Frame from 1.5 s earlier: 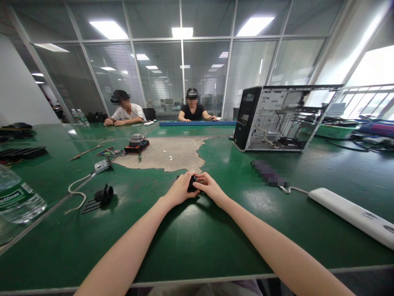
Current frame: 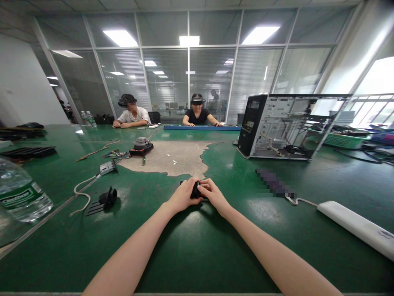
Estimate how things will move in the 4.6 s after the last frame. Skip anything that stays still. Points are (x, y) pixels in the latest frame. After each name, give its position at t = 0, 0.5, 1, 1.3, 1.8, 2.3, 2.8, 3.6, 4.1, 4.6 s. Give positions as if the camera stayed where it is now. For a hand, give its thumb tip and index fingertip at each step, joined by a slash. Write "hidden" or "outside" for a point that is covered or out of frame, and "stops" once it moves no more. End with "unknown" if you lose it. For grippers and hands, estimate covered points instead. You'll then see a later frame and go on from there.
right hand: (199, 187)/(200, 185) (199, 186)/(199, 185) (200, 188)/(201, 186) (199, 190)/(200, 186) (199, 188)/(200, 185) (199, 189)/(200, 185) (195, 188)/(196, 186) (196, 194)/(199, 187) (196, 192)/(199, 187) (197, 190)/(198, 187)

